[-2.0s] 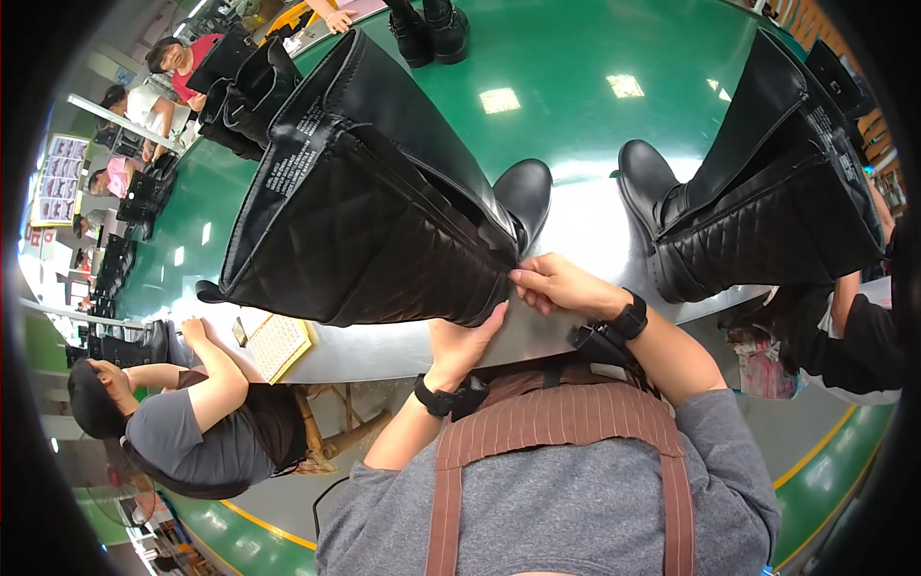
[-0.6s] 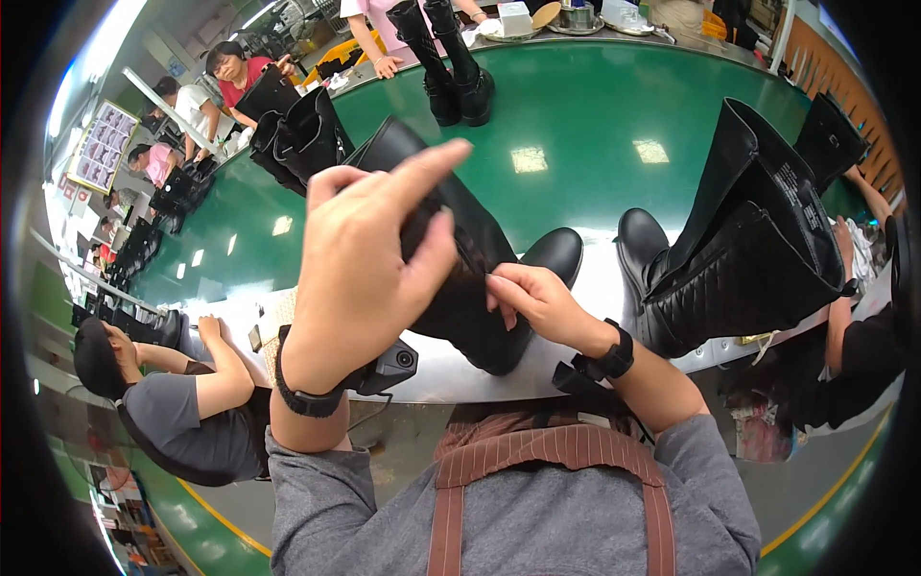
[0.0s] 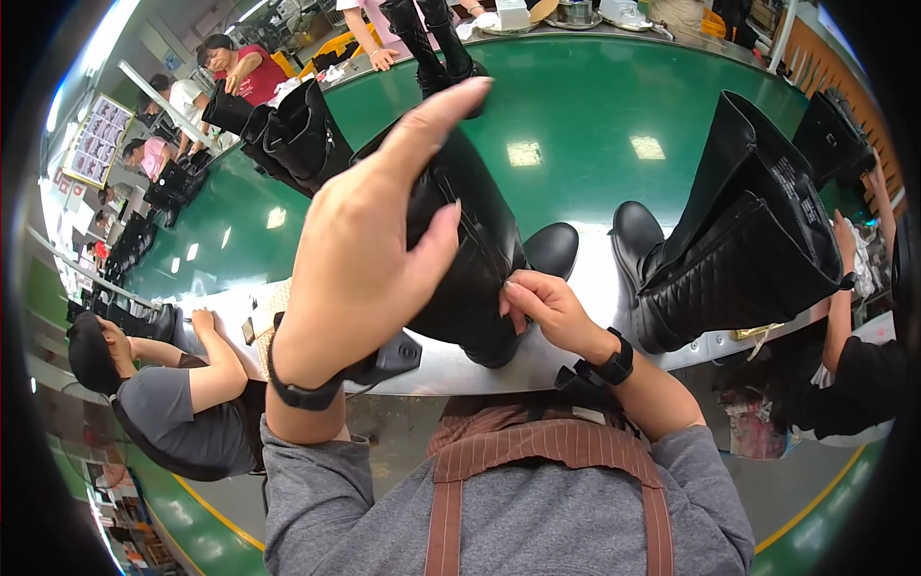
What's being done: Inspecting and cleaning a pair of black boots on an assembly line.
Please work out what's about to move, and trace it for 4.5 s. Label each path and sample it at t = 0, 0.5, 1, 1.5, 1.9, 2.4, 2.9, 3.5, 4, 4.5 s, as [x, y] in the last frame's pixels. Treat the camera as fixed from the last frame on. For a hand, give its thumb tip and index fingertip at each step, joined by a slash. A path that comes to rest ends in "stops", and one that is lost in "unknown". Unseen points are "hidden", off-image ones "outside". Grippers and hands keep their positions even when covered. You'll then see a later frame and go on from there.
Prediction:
black quilted tall boot: [472, 245] [496, 227] [433, 229] [461, 231] [459, 230] [480, 225] [427, 230] [352, 259] stops
black quilted tall boot: [731, 248] [731, 248] [731, 248] [731, 248] [731, 248] [731, 248] [731, 248] [731, 248] [736, 253] [731, 272]
left hand: [438, 209]/[458, 94] [439, 225]/[508, 95] [369, 275]/[167, 280] [495, 291]/[490, 269] [488, 288]/[482, 273] [495, 303]/[489, 281] [453, 278]/[449, 271] [386, 315]/[351, 310] [605, 270]/[601, 221] [728, 230]/[715, 164]
right hand: [508, 287]/[504, 314] [505, 259]/[502, 298] [511, 200]/[497, 248] [547, 200]/[550, 261] [549, 219]/[529, 246] outside outside [774, 312]/[835, 254] [750, 370]/[796, 362] [789, 271]/[800, 212]

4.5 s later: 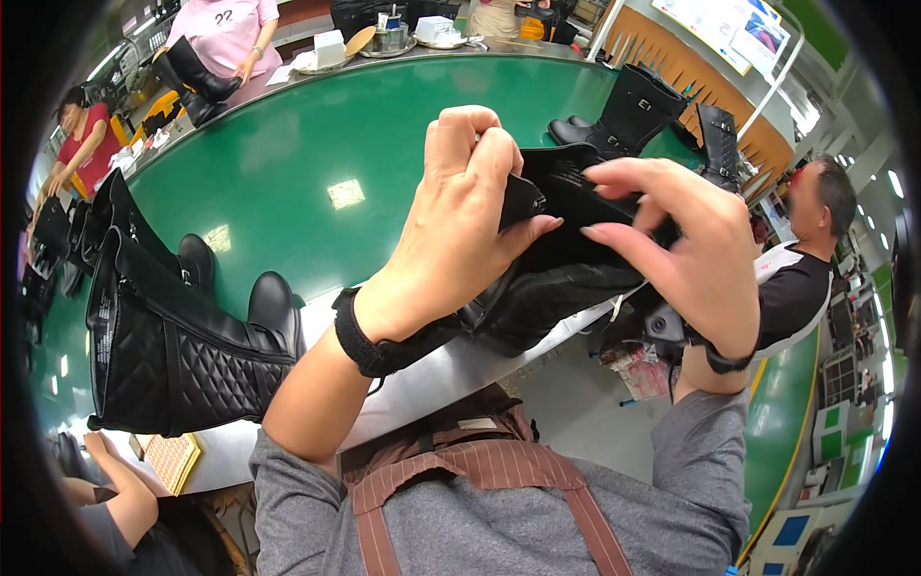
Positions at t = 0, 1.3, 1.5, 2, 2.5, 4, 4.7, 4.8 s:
black quilted tall boot: [554, 259] [547, 274] [553, 268] [537, 258] [528, 246] [499, 243] [520, 238] [523, 234]
left hand: [538, 223]/[508, 168] [518, 232]/[512, 184] [515, 233]/[507, 183] [419, 186]/[459, 129] [445, 201]/[416, 104] [492, 302]/[499, 326] [492, 308]/[488, 333] [493, 307]/[489, 332]
right hand: [611, 242]/[610, 186] [565, 225]/[556, 206] [560, 215]/[561, 196] [680, 372]/[660, 351] [662, 306]/[681, 277] [488, 346]/[489, 312] [526, 319]/[537, 296] [523, 310]/[531, 287]

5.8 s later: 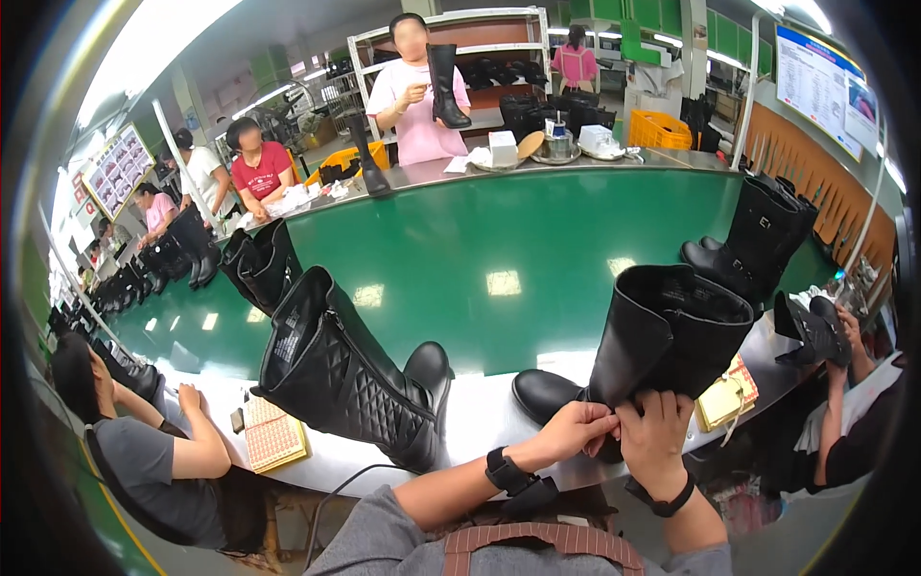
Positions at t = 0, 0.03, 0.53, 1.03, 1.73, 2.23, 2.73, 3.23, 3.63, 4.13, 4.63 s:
black quilted tall boot: [353, 377] [353, 377] [353, 377] [353, 377] [353, 377] [353, 377] [353, 377] [353, 377] [353, 377] [353, 377] [409, 400]
black quilted tall boot: [655, 350] [655, 350] [646, 359] [661, 348] [639, 374] [631, 383] [629, 367] [631, 369] [647, 372] [627, 375] [589, 385]
left hand: [616, 421]/[614, 440] [616, 421]/[613, 439] [615, 410]/[615, 434] [627, 356]/[630, 397] [613, 337]/[570, 282] [630, 336]/[640, 316] [622, 387]/[619, 317] [632, 379]/[634, 348] [578, 408]/[559, 342] [406, 463]/[384, 444] [455, 431]/[456, 410]
right hand: [621, 422]/[623, 411] [620, 421]/[622, 409] [628, 434]/[681, 391] [596, 436]/[624, 406] [656, 411]/[685, 383] [666, 342]/[677, 323] [651, 354]/[660, 337] [664, 318]/[667, 315] [723, 403]/[776, 341] [594, 469]/[595, 433] [575, 431]/[563, 420]

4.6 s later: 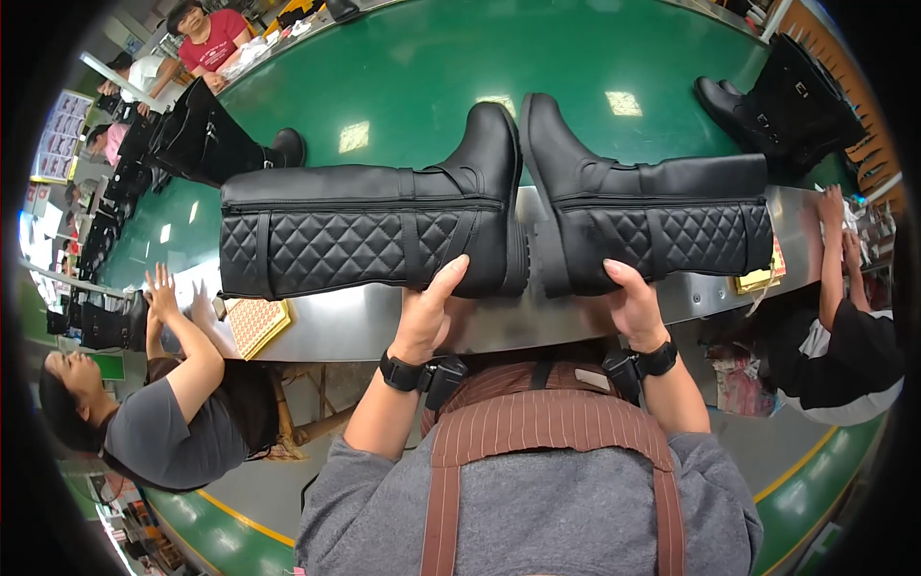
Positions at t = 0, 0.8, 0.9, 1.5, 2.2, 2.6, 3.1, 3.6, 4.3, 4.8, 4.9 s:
black quilted tall boot: [396, 228] [456, 217] [459, 217] [377, 224] [367, 193] stops
black quilted tall boot: [633, 209] [667, 223] [668, 224] [674, 210] [686, 203] [637, 195] [619, 201] [622, 196] [621, 199] stops
small brown rubber cleaning block: hidden hidden hidden hidden hidden [710, 213] [702, 215] [702, 216] [673, 237] [677, 241] [673, 220]
left hand: [460, 265]/[459, 236] [466, 282]/[499, 258] [466, 283]/[498, 258] [462, 262]/[451, 236] [506, 290]/[493, 291] [523, 210]/[535, 203] [544, 179]/[543, 193] [541, 181]/[537, 201] [540, 186]/[533, 204] stops
right hand: [607, 266]/[592, 250] [647, 283]/[611, 268] [648, 285]/[613, 270] [634, 254]/[616, 239] [672, 261]/[656, 247] [698, 225]/[694, 223] [692, 224]/[719, 204] [691, 226]/[713, 211] [680, 235]/[682, 224] [662, 239]/[672, 223] [657, 228]/[667, 215]

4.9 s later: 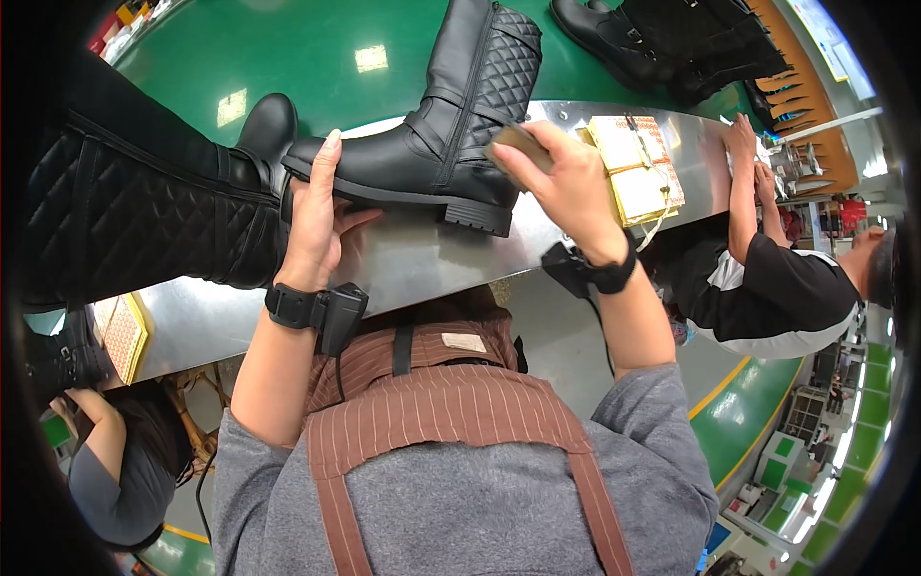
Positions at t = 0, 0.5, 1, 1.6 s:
small brown rubber cleaning block: [515, 147] [494, 160] [520, 168] [546, 170]
right hand: [496, 159]/[511, 141] [484, 170]/[491, 148] [510, 174]/[523, 152] [527, 181]/[537, 162]

